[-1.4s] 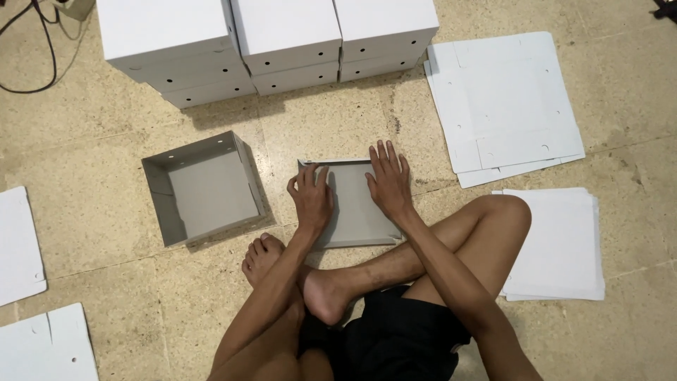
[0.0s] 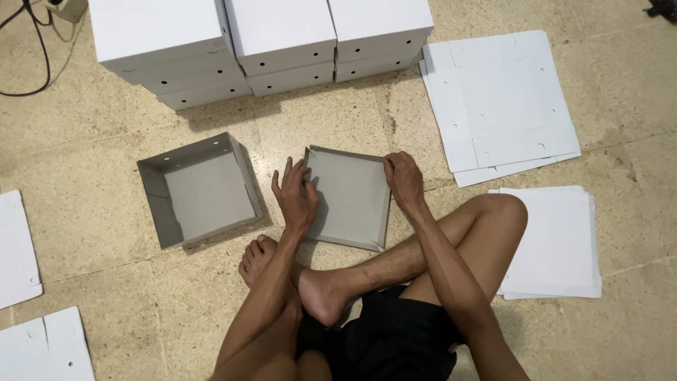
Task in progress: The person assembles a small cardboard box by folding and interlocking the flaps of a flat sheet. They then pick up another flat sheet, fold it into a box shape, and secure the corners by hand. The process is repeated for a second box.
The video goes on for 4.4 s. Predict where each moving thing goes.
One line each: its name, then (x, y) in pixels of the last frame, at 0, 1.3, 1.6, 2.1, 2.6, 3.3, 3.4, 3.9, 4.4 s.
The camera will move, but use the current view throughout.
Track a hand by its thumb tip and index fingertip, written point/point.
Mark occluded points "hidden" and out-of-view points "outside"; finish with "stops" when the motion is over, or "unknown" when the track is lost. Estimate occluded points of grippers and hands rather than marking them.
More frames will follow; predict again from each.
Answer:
shallow grey cardboard box lid: (345, 199) (322, 182) (321, 181) (315, 179) (311, 176) (308, 172) stops
left hand: (306, 182)/(311, 169) (368, 226)/(361, 216) (364, 221)/(357, 215) (358, 214)/(357, 208) (356, 210)/(358, 202) (351, 205)/(353, 200) stops
right hand: (387, 161)/(387, 160) (370, 211)/(372, 213) (370, 210)/(372, 217) (365, 203)/(365, 210) (363, 204)/(361, 207) (360, 200)/(357, 205) stops

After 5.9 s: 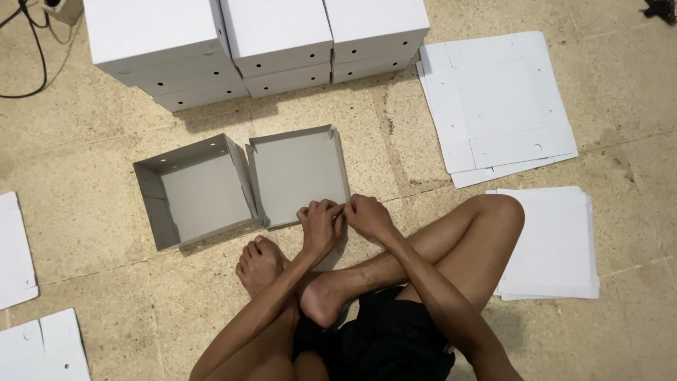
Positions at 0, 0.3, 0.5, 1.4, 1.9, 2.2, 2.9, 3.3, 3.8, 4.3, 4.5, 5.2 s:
shallow grey cardboard box lid: (299, 177) (315, 178) (330, 182) (330, 184) (328, 186) (329, 185) (329, 184) (328, 202) (329, 203) (329, 201) (329, 201) (323, 199)
left hand: (341, 215)/(345, 210) (347, 217)/(349, 209) (320, 201)/(322, 192) (296, 213)/(287, 220) (294, 215)/(287, 220) (296, 215)/(286, 221) (296, 215)/(287, 221) (301, 205)/(282, 216) (336, 187)/(331, 187) (358, 157)/(357, 136) (362, 152)/(361, 141) (360, 157)/(356, 155)
right hand: (347, 207)/(354, 218) (363, 210)/(371, 221) (379, 213)/(388, 224) (374, 219)/(383, 227) (372, 218)/(380, 228) (375, 215)/(383, 228) (377, 217)/(383, 226) (370, 229)/(388, 243) (375, 177)/(378, 186) (372, 158)/(374, 162) (369, 159)/(366, 162) (368, 163)/(366, 170)

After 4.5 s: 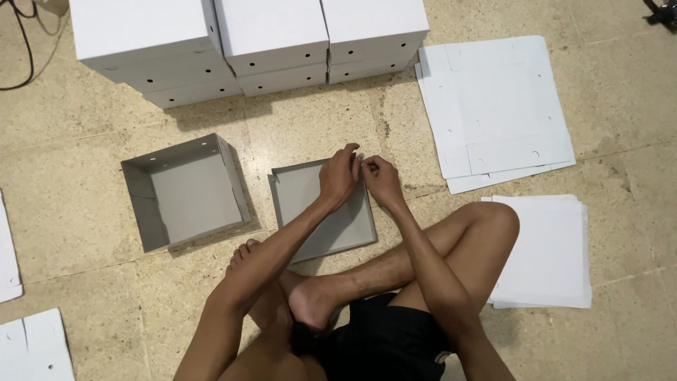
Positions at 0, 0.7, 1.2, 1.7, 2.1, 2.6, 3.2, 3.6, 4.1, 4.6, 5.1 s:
left hand: (358, 158)/(357, 147) (356, 164)/(351, 161) (353, 164)/(353, 162) (350, 165)/(353, 165) (350, 168)/(353, 165) (350, 167)/(355, 163) (350, 169)/(354, 166) (352, 171)/(357, 168) (349, 173)/(355, 166) (346, 175)/(351, 167) (343, 175)/(349, 166)
right hand: (365, 166)/(362, 168) (363, 169)/(362, 176) (362, 170)/(360, 177) (364, 168)/(360, 173) (362, 164)/(359, 169) (363, 165)/(358, 169) (360, 165)/(357, 170) (361, 165)/(358, 170) (360, 164)/(356, 171) (354, 169)/(357, 170) (351, 168)/(356, 171)

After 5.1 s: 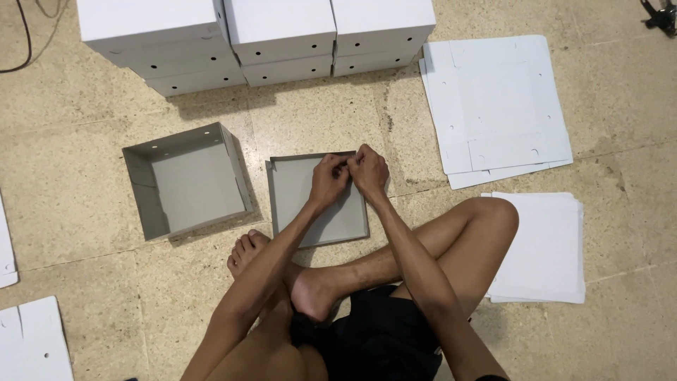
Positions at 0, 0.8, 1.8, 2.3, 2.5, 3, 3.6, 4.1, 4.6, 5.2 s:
shallow grey cardboard box lid: (317, 200) (316, 202) (334, 163) (324, 159) (325, 161) (319, 164) (322, 179) stops
left hand: (346, 168)/(351, 159) (347, 173)/(351, 162) (371, 188)/(366, 171) (344, 197)/(344, 189) (304, 182)/(294, 179) (294, 210)/(284, 223) (287, 221)/(279, 231) (285, 219)/(278, 233) (286, 221)/(278, 233) (287, 204)/(282, 213)
right hand: (353, 162)/(358, 165) (356, 161)/(352, 157) (345, 230)/(356, 242) (388, 185)/(398, 195) (380, 185)/(389, 186) (371, 193)/(378, 199) (368, 208)/(377, 214) (371, 221)/(379, 224) (371, 219)/(379, 223) (369, 214)/(378, 218)

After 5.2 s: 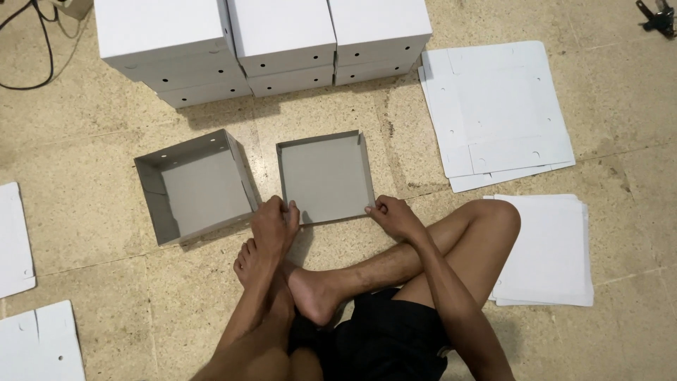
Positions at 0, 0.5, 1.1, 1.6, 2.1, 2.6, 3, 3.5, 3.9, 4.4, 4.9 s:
shallow grey cardboard box lid: (326, 179) (320, 175) (316, 169) stops
left hand: (290, 203)/(285, 212) (363, 213)/(361, 206) (353, 201)/(354, 202) (359, 202)/(358, 195) (359, 203)/(361, 195) (355, 201)/(357, 194) (354, 202)/(357, 195) (354, 202)/(357, 195) (352, 205)/(358, 197) (352, 206)/(358, 199) (353, 211)/(361, 199)
right hand: (370, 212)/(379, 216) (365, 200)/(370, 207) (367, 196)/(365, 201) (364, 196)/(361, 202) stops

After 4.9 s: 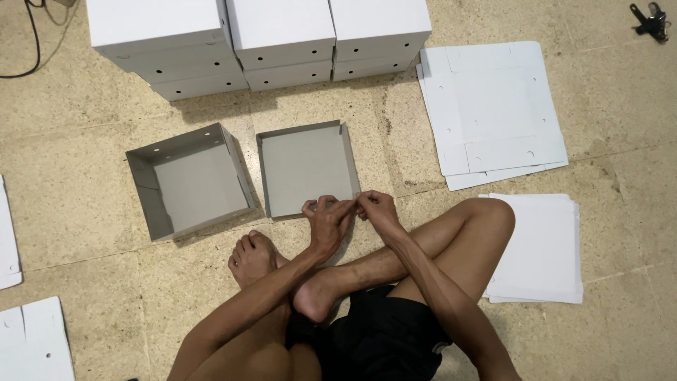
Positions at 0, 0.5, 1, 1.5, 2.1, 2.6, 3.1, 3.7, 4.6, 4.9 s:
shallow grey cardboard box lid: (307, 169) (306, 171) (306, 170) (307, 170) (308, 168) (307, 169) (309, 169) (320, 177) (325, 180) (326, 181)
left hand: (350, 212)/(358, 200) (347, 209)/(356, 197) (348, 206)/(353, 198) (350, 207)/(355, 200) (350, 208)/(353, 200) (349, 207)/(353, 202) (352, 213)/(352, 205) (291, 212)/(276, 212) (293, 221)/(285, 231) (292, 221)/(283, 235)
right hand: (358, 197)/(356, 203) (355, 198)/(354, 204) (355, 199)/(354, 203) (356, 201)/(356, 205) (356, 201)/(356, 205) (355, 201)/(355, 206) (355, 203)/(356, 208) (370, 206)/(376, 217) (369, 213)/(380, 221) (370, 214)/(379, 222)

